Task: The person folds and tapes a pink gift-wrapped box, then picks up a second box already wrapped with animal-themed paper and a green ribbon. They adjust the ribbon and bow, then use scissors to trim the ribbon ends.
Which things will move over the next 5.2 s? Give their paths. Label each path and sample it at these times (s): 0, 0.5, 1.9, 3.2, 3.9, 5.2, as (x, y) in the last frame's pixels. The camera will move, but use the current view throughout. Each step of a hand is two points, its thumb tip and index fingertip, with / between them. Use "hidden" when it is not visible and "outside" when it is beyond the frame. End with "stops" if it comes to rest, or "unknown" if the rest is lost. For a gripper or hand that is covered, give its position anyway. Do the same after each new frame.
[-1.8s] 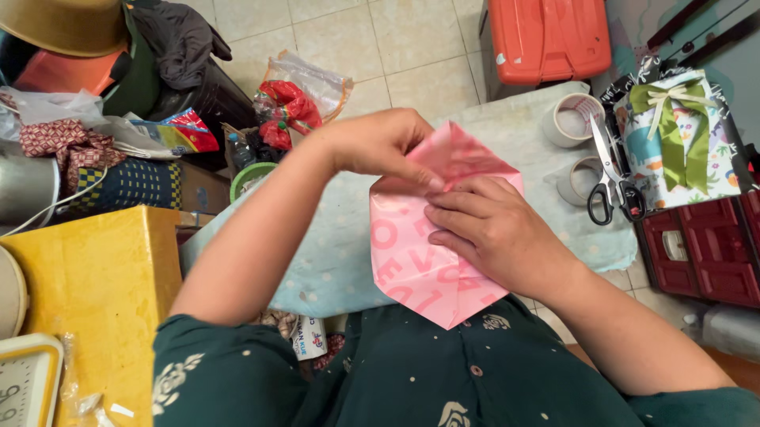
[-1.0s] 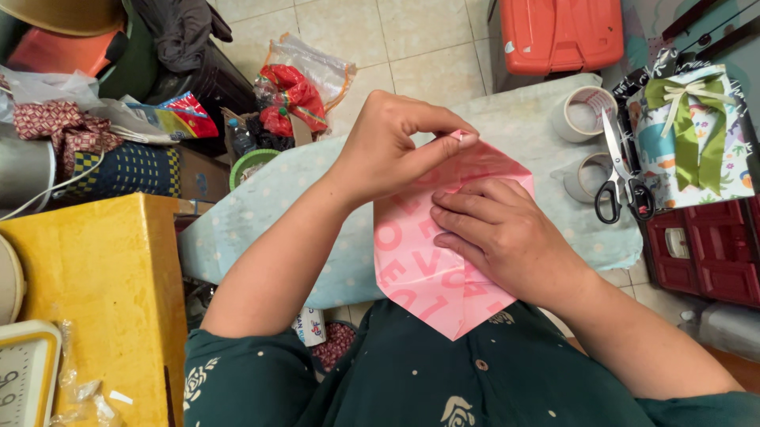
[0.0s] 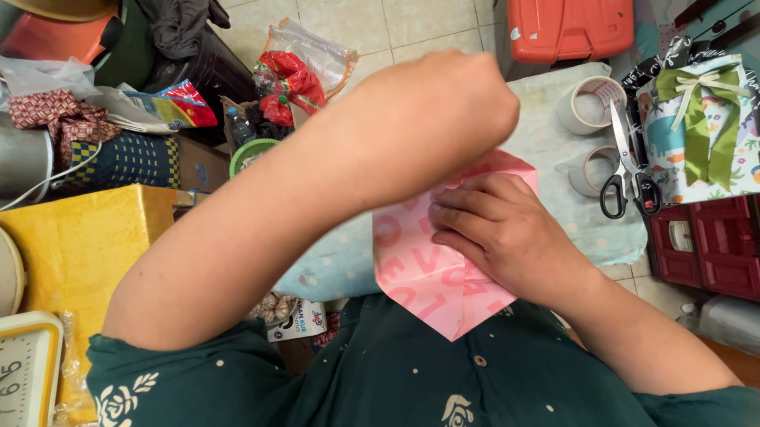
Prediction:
pink gift-wrapped box: (449, 237) (453, 232) (476, 242) (470, 237) (473, 234) (478, 236)
left hand: (461, 141)/(453, 131) (411, 188)/(433, 157) (408, 189)/(447, 165) (427, 276)/(449, 204) (426, 273)/(462, 224) (427, 269)/(461, 231)
right hand: (441, 244)/(437, 215) (444, 236)/(440, 203) (525, 179)/(516, 167) (512, 279)/(482, 205) (518, 292)/(476, 244) (544, 265)/(548, 163)

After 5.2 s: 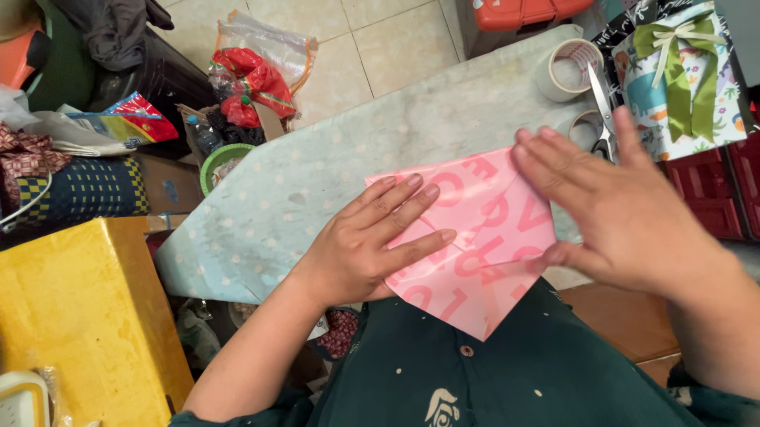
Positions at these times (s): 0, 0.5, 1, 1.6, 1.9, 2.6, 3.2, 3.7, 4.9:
pink gift-wrapped box: (465, 235) (465, 239) (460, 241) (461, 239) (460, 237) (459, 222) (462, 208) (460, 215) (451, 198)
left hand: (417, 275)/(448, 233) (420, 280)/(451, 226) (428, 184)/(402, 144) (374, 170)/(402, 162) (401, 187)/(405, 160) (405, 281)/(433, 252) (421, 268)/(406, 264) (426, 246)/(435, 203) (419, 270)/(444, 212)
right hand: (536, 257)/(530, 151) (457, 209)/(455, 141) (454, 215)/(455, 145) (456, 209)/(458, 145) (455, 207)/(455, 143) (496, 294)/(469, 233) (485, 258)/(497, 237) (479, 228)/(495, 213) (523, 257)/(518, 245)

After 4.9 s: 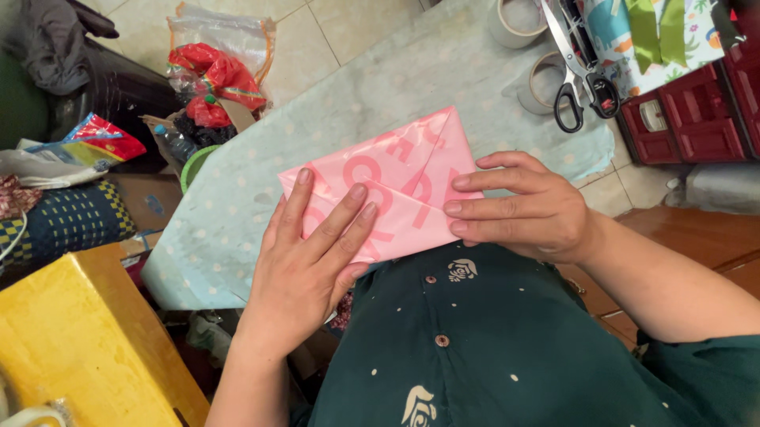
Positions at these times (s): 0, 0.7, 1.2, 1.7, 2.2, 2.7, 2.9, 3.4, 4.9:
pink gift-wrapped box: (382, 190) (383, 197) (386, 195) (389, 196) (385, 196) (388, 190) (392, 192) (398, 182) (360, 189)
left hand: (366, 269)/(375, 207) (363, 262)/(370, 206) (373, 276)/(376, 204) (374, 272)/(379, 206) (371, 269)/(384, 203) (377, 261)/(386, 198) (401, 271)/(385, 189) (417, 246)/(383, 161) (393, 236)/(348, 156)
right hand: (468, 237)/(457, 227) (428, 253)/(420, 238) (409, 257)/(378, 246) (425, 247)/(411, 232) (444, 283)/(407, 195) (405, 216)/(392, 123) (422, 201)/(430, 89) (449, 207)/(471, 95) (356, 188)/(355, 84)

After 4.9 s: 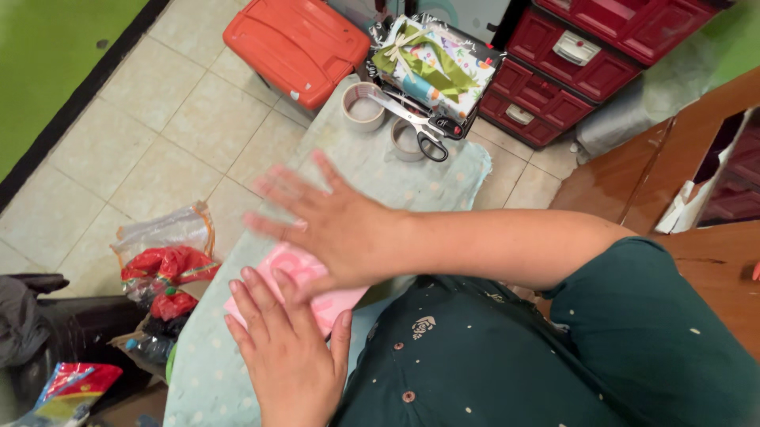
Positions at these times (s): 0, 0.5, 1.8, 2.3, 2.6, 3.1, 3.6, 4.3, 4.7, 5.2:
pink gift-wrapped box: (299, 291) (294, 303) (293, 283) (297, 283) (282, 310) (285, 298) (286, 326) (299, 302) stops
left hand: (346, 313)/(277, 271) (222, 332)/(135, 314) (300, 326)/(259, 283) (308, 333)/(246, 290) (267, 340)/(167, 317) (293, 330)/(219, 294) (300, 321)/(249, 281) stops
right hand: (296, 291)/(256, 217) (289, 332)/(240, 279) (297, 373)/(224, 330) (264, 358)/(200, 326) (265, 339)/(215, 292) (263, 332)/(236, 302) (258, 297)/(213, 244) (452, 73)/(448, 45) (421, 131)/(420, 130) (444, 148)/(442, 133)

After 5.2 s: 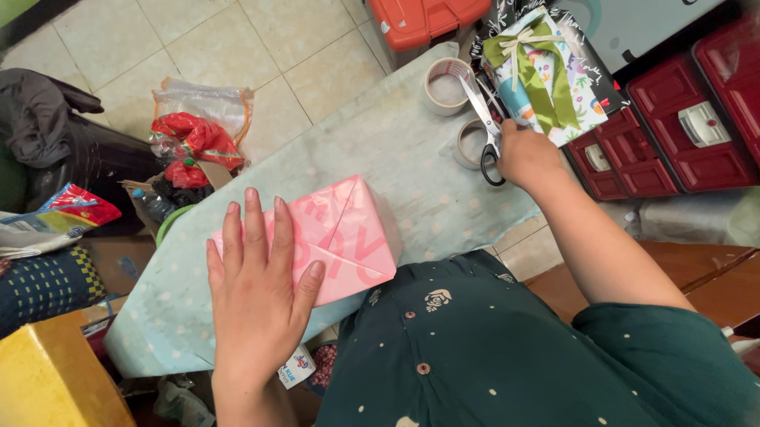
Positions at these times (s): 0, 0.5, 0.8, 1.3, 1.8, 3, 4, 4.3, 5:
pink gift-wrapped box: (311, 246) (307, 245) (306, 243) (308, 247) (310, 245) (297, 258) (284, 276) stops
black-handled scissors: (490, 128) (489, 130) (461, 121) (428, 124) (429, 123) hidden (281, 134) (288, 144) (309, 144)
wide clear tape roll: (474, 145) (474, 145) (474, 145) hidden hidden (427, 155) (304, 270) (298, 284) (291, 303)
left hand: (318, 261)/(281, 205) (297, 256)/(281, 211) (303, 250)/(300, 221) (305, 254)/(303, 227) (305, 253)/(305, 224) (306, 219)/(301, 196) (287, 231)/(275, 195) (274, 252)/(225, 222) (278, 268)/(243, 209)
right hand: (507, 153)/(512, 137) (489, 168)/(503, 132) (469, 152)/(474, 120) (446, 140)/(437, 112) (446, 140)/(440, 115) (435, 124)/(446, 62) (291, 175)/(291, 131) (290, 178)/(287, 139) (311, 159)/(305, 129)

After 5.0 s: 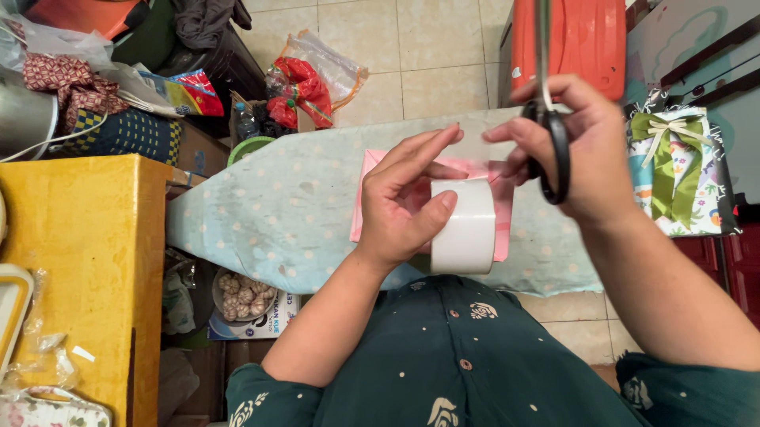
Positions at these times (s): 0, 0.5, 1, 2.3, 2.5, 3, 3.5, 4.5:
black-handled scissors: (544, 107) (630, 175) (594, 170) (606, 169) (610, 168) (573, 159) (537, 191) (547, 190)
wide clear tape roll: (462, 225) (466, 233) (468, 235) (471, 242) (471, 245) (465, 241) (465, 237) (608, 215)
left hand: (452, 194)/(449, 132) (459, 207)/(457, 140) (462, 211)/(463, 144) (464, 223)/(468, 140) (467, 228)/(469, 137) (459, 216)/(437, 110) (459, 212)/(434, 110) (438, 181)/(437, 85)
right hand: (520, 123)/(524, 98) (653, 231)/(621, 175) (633, 219)/(592, 166) (655, 236)/(612, 165) (666, 242)/(622, 168) (592, 206)/(593, 168) (536, 213)/(551, 180) (583, 244)/(593, 235)

